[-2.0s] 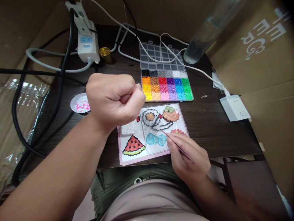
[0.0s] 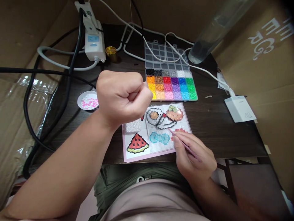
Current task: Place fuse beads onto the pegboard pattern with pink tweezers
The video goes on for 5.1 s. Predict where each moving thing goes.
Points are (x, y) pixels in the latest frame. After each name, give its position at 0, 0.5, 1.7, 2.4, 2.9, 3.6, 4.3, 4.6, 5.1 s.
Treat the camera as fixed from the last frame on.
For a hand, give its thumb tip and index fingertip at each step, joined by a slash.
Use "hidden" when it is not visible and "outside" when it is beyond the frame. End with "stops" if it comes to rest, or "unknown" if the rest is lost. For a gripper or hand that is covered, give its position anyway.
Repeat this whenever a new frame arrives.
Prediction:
left hand: (150, 83)/(118, 101) (155, 79)/(119, 100) (150, 81)/(118, 101) (146, 83)/(119, 101) (150, 82)/(118, 100) (141, 86)/(119, 101) (149, 83)/(119, 100) (149, 84)/(120, 101) (144, 85)/(120, 100)

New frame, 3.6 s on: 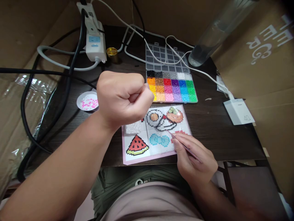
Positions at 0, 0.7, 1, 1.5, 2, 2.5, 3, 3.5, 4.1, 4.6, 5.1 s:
left hand: (143, 88)/(121, 102) (151, 85)/(120, 102) (150, 86)/(122, 102) (145, 87)/(121, 102) (150, 85)/(121, 102) (145, 85)/(121, 103) (140, 88)/(122, 104) (140, 89)/(121, 105) (141, 87)/(121, 103) (142, 88)/(121, 103) (145, 86)/(120, 103)

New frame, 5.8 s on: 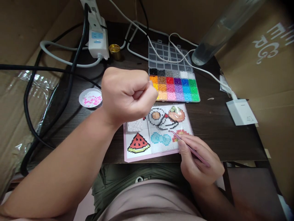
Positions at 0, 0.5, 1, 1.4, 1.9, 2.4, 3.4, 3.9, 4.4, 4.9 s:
left hand: (143, 87)/(125, 100) (145, 87)/(125, 100) (146, 85)/(125, 100) (148, 84)/(125, 101) (160, 82)/(141, 93) (151, 77)/(152, 82) (152, 80)/(156, 80) (150, 78)/(154, 83) stops
right hand: (180, 139)/(175, 140) (182, 136)/(179, 138) (180, 135)/(176, 137) (180, 136)/(176, 137) (180, 135)/(176, 137) (180, 138)/(178, 141) (182, 134)/(177, 139) stops

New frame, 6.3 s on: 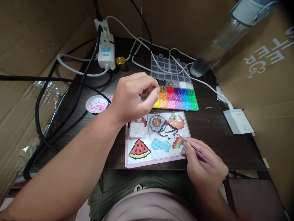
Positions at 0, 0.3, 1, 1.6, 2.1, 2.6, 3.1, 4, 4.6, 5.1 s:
pink tweezers: (196, 150) (200, 154) (205, 147) (200, 135) (199, 136) (199, 136) (195, 138) (199, 133) (198, 135) (197, 138)
right hand: (185, 141)/(181, 144) (186, 143)/(182, 147) (188, 138)/(185, 141) (181, 133)/(184, 137) (181, 133)/(183, 137) (181, 134)/(183, 136) (182, 139)/(182, 139) (182, 132)/(185, 134) (182, 133)/(184, 136) (182, 138)/(184, 139)

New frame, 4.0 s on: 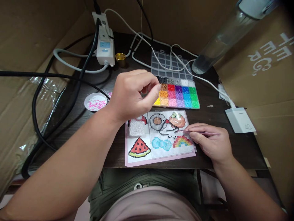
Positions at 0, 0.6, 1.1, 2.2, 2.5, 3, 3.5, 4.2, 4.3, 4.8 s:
pink tweezers: (200, 132) (199, 133) (198, 137) (200, 132) (199, 132) (199, 135) (196, 140) (203, 133) (203, 134) (207, 134)
right hand: (183, 131)/(186, 133) (182, 131)/(185, 134) (182, 137)/(185, 138) (183, 132)/(186, 133) (183, 131)/(185, 133) (186, 135)/(187, 137) (181, 140)/(182, 141) (188, 129)/(188, 133) (188, 129)/(188, 133) (192, 126)/(191, 130)

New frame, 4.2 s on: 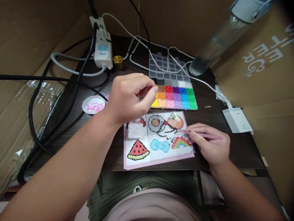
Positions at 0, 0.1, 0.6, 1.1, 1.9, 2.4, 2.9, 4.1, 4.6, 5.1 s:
pink tweezers: (201, 134) (201, 135) (205, 135) (204, 135) (209, 136) (204, 146) (195, 151) (198, 153) (194, 151) (199, 152)
right hand: (186, 130)/(186, 135) (186, 130)/(186, 134) (190, 127)/(189, 131) (188, 128)/(188, 131) (194, 127)/(196, 127) (191, 135)/(189, 135) (185, 138)/(182, 143) (187, 140)/(184, 145) (185, 139)/(180, 144) (187, 140)/(184, 142)

